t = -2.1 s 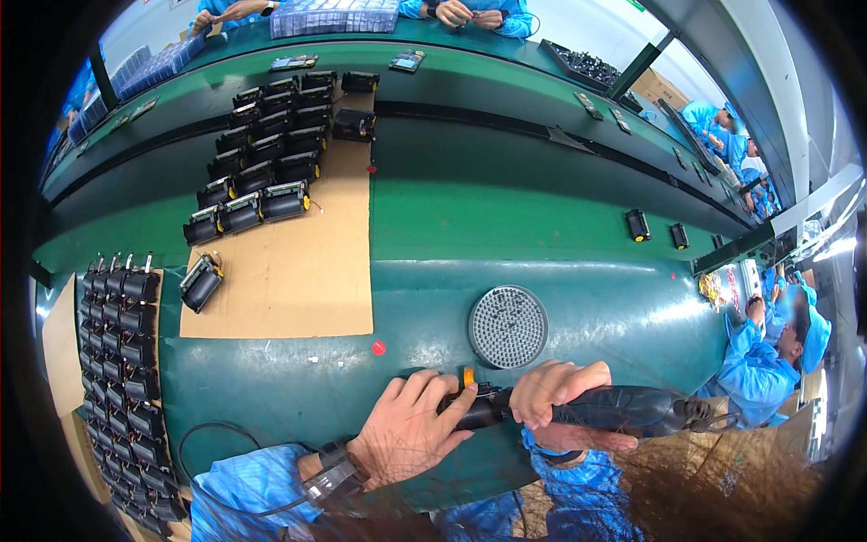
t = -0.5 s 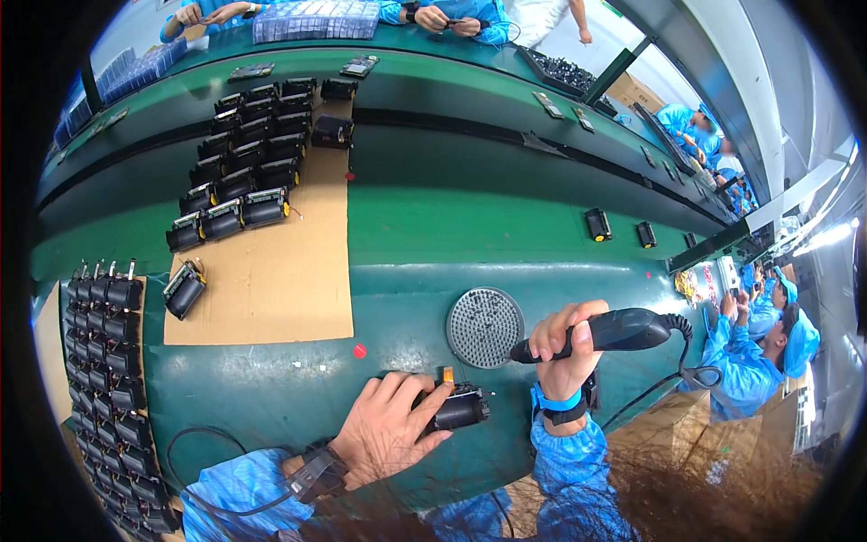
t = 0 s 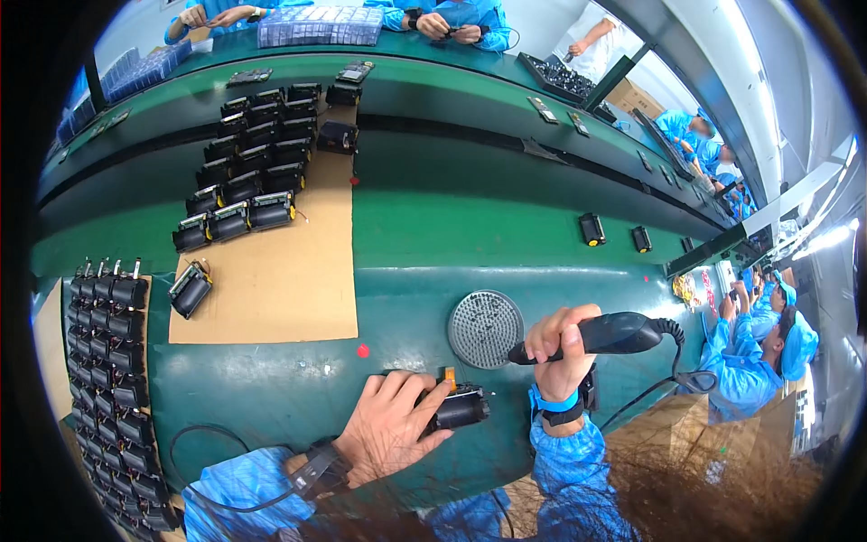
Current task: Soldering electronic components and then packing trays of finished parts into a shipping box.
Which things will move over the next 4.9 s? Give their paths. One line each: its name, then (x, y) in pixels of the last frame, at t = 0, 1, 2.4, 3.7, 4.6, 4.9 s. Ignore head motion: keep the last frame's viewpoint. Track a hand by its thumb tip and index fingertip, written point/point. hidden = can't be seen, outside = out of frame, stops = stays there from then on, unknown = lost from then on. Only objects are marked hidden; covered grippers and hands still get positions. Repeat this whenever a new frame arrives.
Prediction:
black electric screwdriver: (591, 337) (545, 412) hidden hidden hidden hidden
black printer module with yellow gear: (455, 408) (447, 409) hidden outside stops
left hand: (443, 434)/(446, 386) (448, 434)/(444, 380) (392, 423)/(408, 384) outside/(158, 536) (188, 532)/(151, 522) (188, 532)/(153, 522)
right hand: (572, 328)/(570, 326) (504, 433)/(510, 399) (599, 332)/(601, 333) (590, 329)/(591, 327) (604, 363)/(605, 357) (591, 333)/(590, 333)

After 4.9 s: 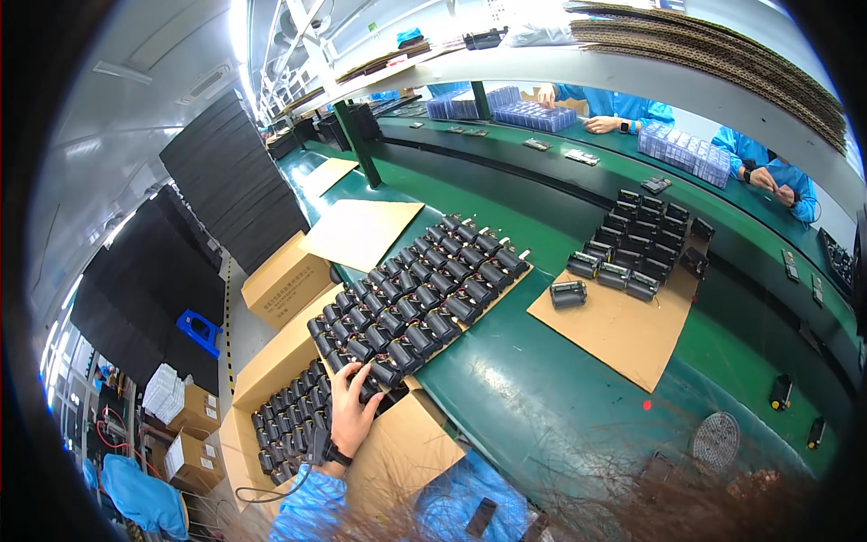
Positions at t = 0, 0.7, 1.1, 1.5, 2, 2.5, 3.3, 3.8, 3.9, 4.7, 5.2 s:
black electric screwdriver: hidden hidden hidden hidden hidden hidden (752, 481) (756, 478) (760, 478) (773, 461) (768, 451)
black printer module with yellow gear: (366, 389) (384, 380) (376, 380) (370, 381) (361, 381) (361, 381) hidden hidden hidden hidden hidden
black printer module with yellow gear: (780, 392) (780, 392) (780, 392) (780, 392) (780, 392) (780, 392) (780, 392) (754, 360) (748, 383) (669, 466) (665, 467)
left hand: (379, 398)/(368, 367) (393, 387)/(379, 354) (404, 379)/(387, 342) (416, 364)/(402, 328) (421, 421)/(394, 375) (456, 377)/(445, 337) (727, 372)/(753, 354) (715, 364)/(742, 341) (698, 397)/(727, 366) (625, 489)/(660, 463) (625, 491)/(661, 466)
right hand: (761, 482)/(760, 484) (763, 475)/(763, 475) (761, 481)/(762, 482) (760, 483)/(760, 484) (762, 484)/(762, 485) (742, 513)/(745, 511) (735, 472)/(743, 465) (742, 467)/(744, 462) (753, 468)/(749, 463) (766, 453)/(765, 445) (763, 438)/(761, 437)

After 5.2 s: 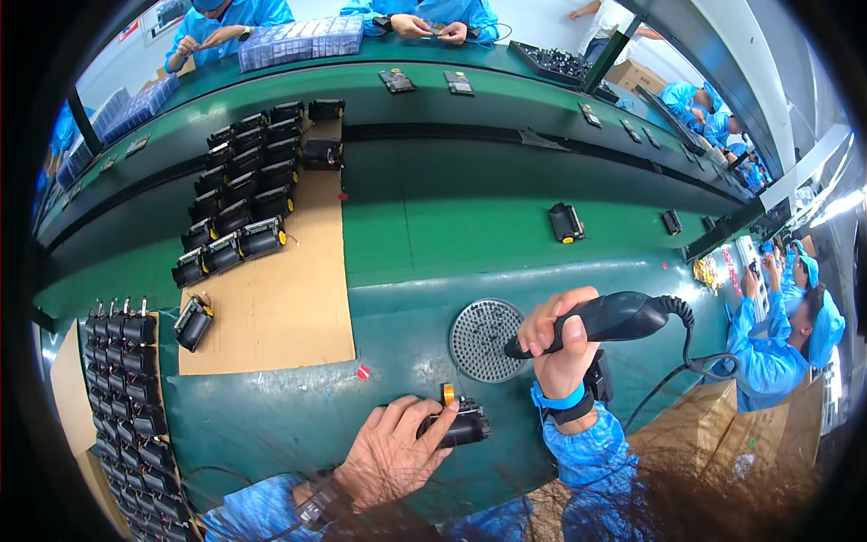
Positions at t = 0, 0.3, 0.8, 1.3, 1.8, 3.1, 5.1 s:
black electric screwdriver: (589, 324) (597, 335) (583, 409) (565, 413) (601, 391) (605, 380) (609, 343)
left hand: (444, 454)/(454, 407) (450, 452)/(452, 406) (454, 450)/(454, 408) (455, 451)/(454, 408) (453, 453)/(452, 410) (453, 448)/(445, 395) (439, 437)/(434, 389)
right hand: (569, 321)/(562, 308) (581, 341)/(569, 320) (568, 433)/(550, 394) (507, 433)/(516, 407) (567, 408)/(566, 379) (619, 382)/(596, 365) (633, 319)/(603, 315)

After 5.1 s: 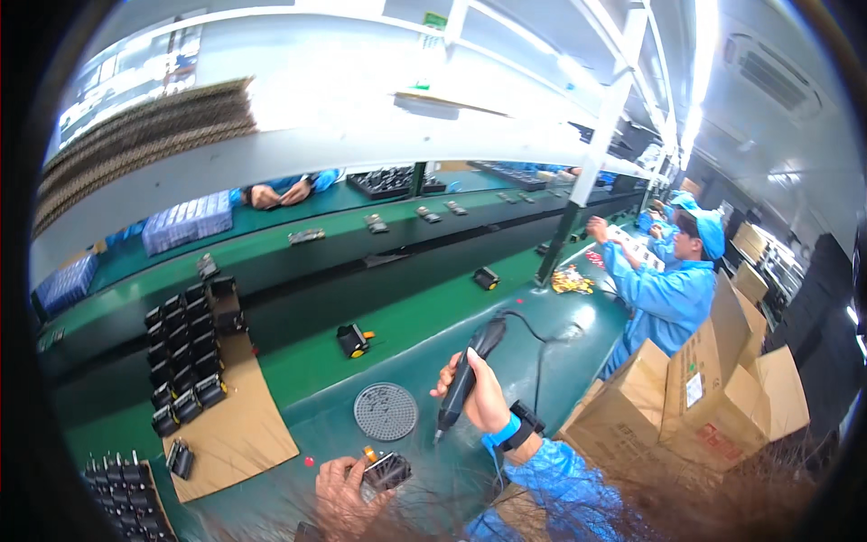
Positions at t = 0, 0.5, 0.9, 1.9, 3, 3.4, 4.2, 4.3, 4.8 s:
black electric screwdriver: (465, 375) (467, 381) (497, 372) hidden hidden hidden hidden hidden hidden
black printer module with yellow gear: (352, 340) (352, 340) (352, 340) (352, 340) (352, 340) (312, 347) (241, 387) (233, 412) (232, 426)
right hand: (477, 352)/(456, 360) (460, 361)/(480, 374) (449, 409)/(455, 398) outside/(168, 537) (285, 314)/(282, 302) (312, 370)/(297, 328) (239, 409)/(216, 374) (233, 434)/(202, 403) (130, 419)/(127, 416)

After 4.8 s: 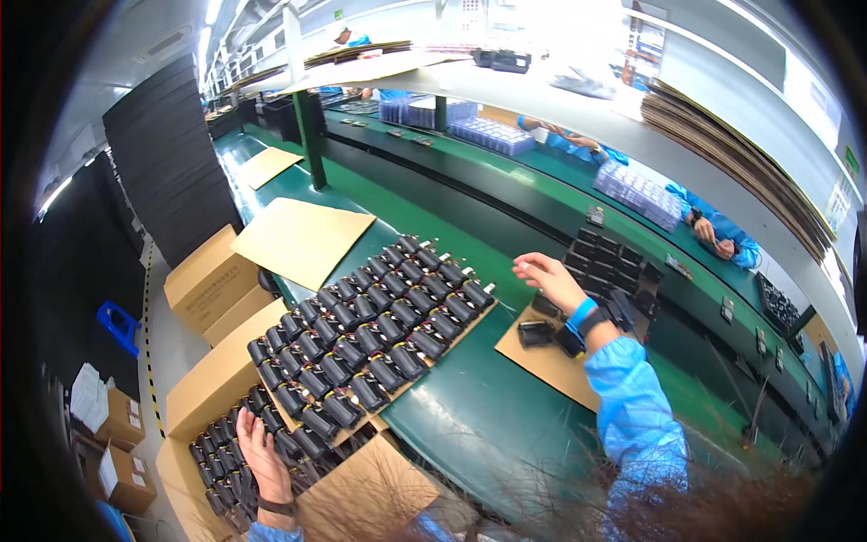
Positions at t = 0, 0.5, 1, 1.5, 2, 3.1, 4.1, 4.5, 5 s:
black printer module with yellow gear: (320, 423) (320, 423) (318, 421) (320, 418) (315, 418) (310, 415) (329, 456) stops
black printer module with yellow gear: (310, 442) (310, 442) (303, 437) (305, 434) (300, 435) (290, 432) (317, 476) (318, 478) (326, 479)
cardboard tray of black modules: (371, 332) (373, 336) (377, 337) (379, 337) (379, 337) (377, 339) (361, 369) (363, 373) (363, 360)
left hand: (260, 426)/(246, 409) (277, 411)/(276, 396) (278, 410)/(278, 392) (282, 407)/(283, 388) (278, 401)/(279, 383) (275, 393)/(272, 373) (283, 437)/(275, 418) (266, 448)/(283, 438) (315, 460)/(286, 445)
right hand: (522, 271)/(516, 265) (474, 276)/(472, 278) (481, 281)/(474, 279) (485, 280)/(479, 279) (485, 276)/(476, 273) (488, 285)/(470, 276) (449, 308)/(435, 300) (445, 300)/(436, 306) (452, 298)/(446, 289)

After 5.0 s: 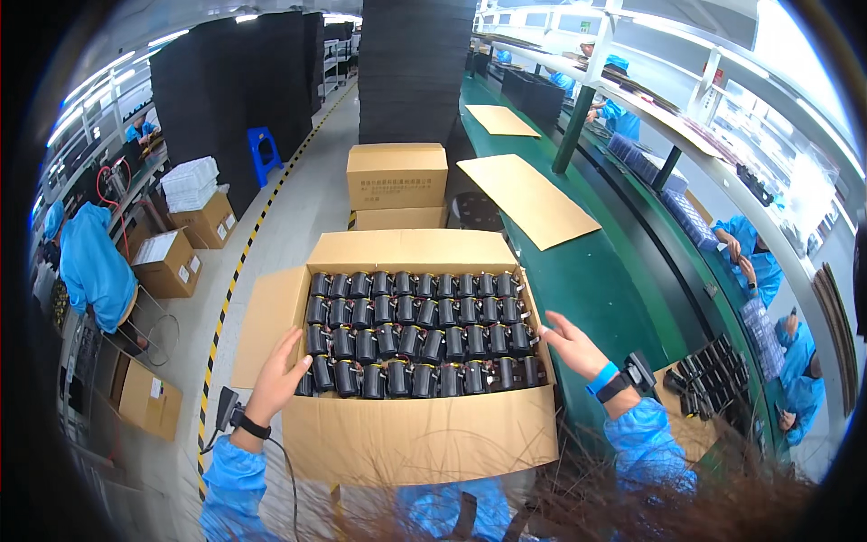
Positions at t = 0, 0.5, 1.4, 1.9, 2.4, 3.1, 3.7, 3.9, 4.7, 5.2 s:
black printer module with yellow gear: hidden hidden (730, 509) (730, 509) (730, 509) (730, 509) (730, 509) (730, 509) (720, 505) (702, 443)
left hand: (309, 362)/(300, 333) (307, 391)/(301, 361) (485, 417)/(506, 391) (475, 405)/(488, 380) (456, 407)/(461, 385) outside outside outside (416, 536)/(422, 522) (346, 409)/(345, 397)
right hand: (541, 330)/(545, 318) (525, 335)/(530, 313) outside outside outside outside outside outside (702, 511)/(721, 513) (684, 456)/(706, 436)

